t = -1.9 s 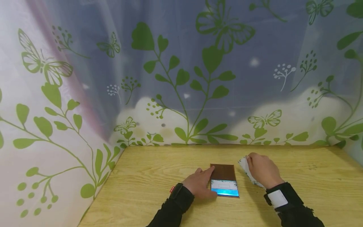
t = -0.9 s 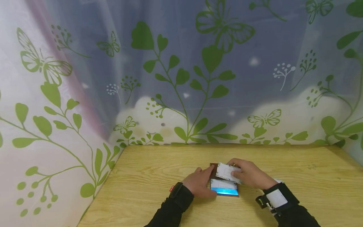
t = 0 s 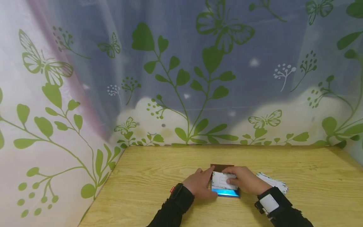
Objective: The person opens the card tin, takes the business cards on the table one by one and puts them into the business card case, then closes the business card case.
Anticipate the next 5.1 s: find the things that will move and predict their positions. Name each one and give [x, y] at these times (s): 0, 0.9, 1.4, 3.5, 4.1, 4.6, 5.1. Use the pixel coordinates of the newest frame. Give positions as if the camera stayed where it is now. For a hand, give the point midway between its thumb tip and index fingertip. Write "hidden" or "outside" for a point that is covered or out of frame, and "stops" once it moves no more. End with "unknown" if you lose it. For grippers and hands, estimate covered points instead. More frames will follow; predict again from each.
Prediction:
white business card with dark print: hidden hidden hidden hidden [246, 163] [238, 168] [228, 174]
right hand: [222, 174] [223, 180] [223, 181] [249, 174] [247, 163] [238, 159] [227, 168]

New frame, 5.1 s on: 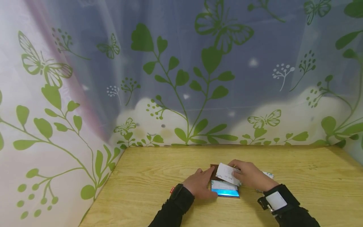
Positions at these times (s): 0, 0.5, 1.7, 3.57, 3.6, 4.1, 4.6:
white business card with dark print: [228, 174] [226, 178] [223, 184] stops
right hand: [227, 168] [225, 172] [224, 179] [249, 175] [249, 175] unknown

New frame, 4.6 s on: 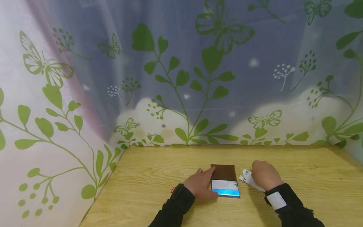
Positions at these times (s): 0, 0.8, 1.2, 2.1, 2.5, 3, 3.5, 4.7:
white business card with dark print: hidden [240, 159] [233, 162] [225, 177] [224, 181] [224, 183] stops
right hand: [252, 169] [242, 156] [234, 159] [224, 171] [224, 175] [224, 180] stops

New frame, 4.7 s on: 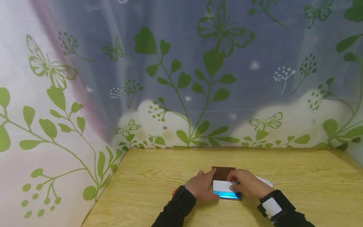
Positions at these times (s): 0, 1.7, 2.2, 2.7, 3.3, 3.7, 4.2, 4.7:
white business card with green floral border: hidden hidden [246, 174] [246, 169] [237, 167] [232, 168] [227, 180] [226, 183]

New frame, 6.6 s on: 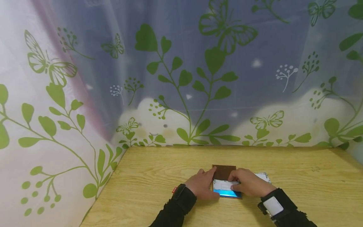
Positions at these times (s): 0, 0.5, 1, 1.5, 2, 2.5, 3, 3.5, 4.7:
white business card with text and yellow accent: hidden hidden hidden [245, 178] [246, 177] [247, 172] [240, 161] [232, 162] [225, 180]
right hand: [227, 182] [226, 182] [235, 174] [248, 178] [248, 179] [250, 171] [244, 159] [236, 160] [227, 175]

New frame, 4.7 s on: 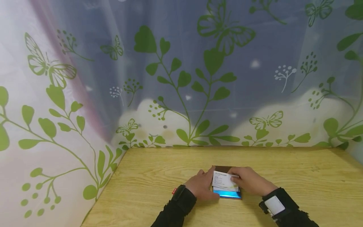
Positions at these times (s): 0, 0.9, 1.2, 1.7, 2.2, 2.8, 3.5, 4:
right hand: [226, 175] [227, 178] [227, 178] [227, 182] [227, 181] [227, 183] [235, 175] unknown

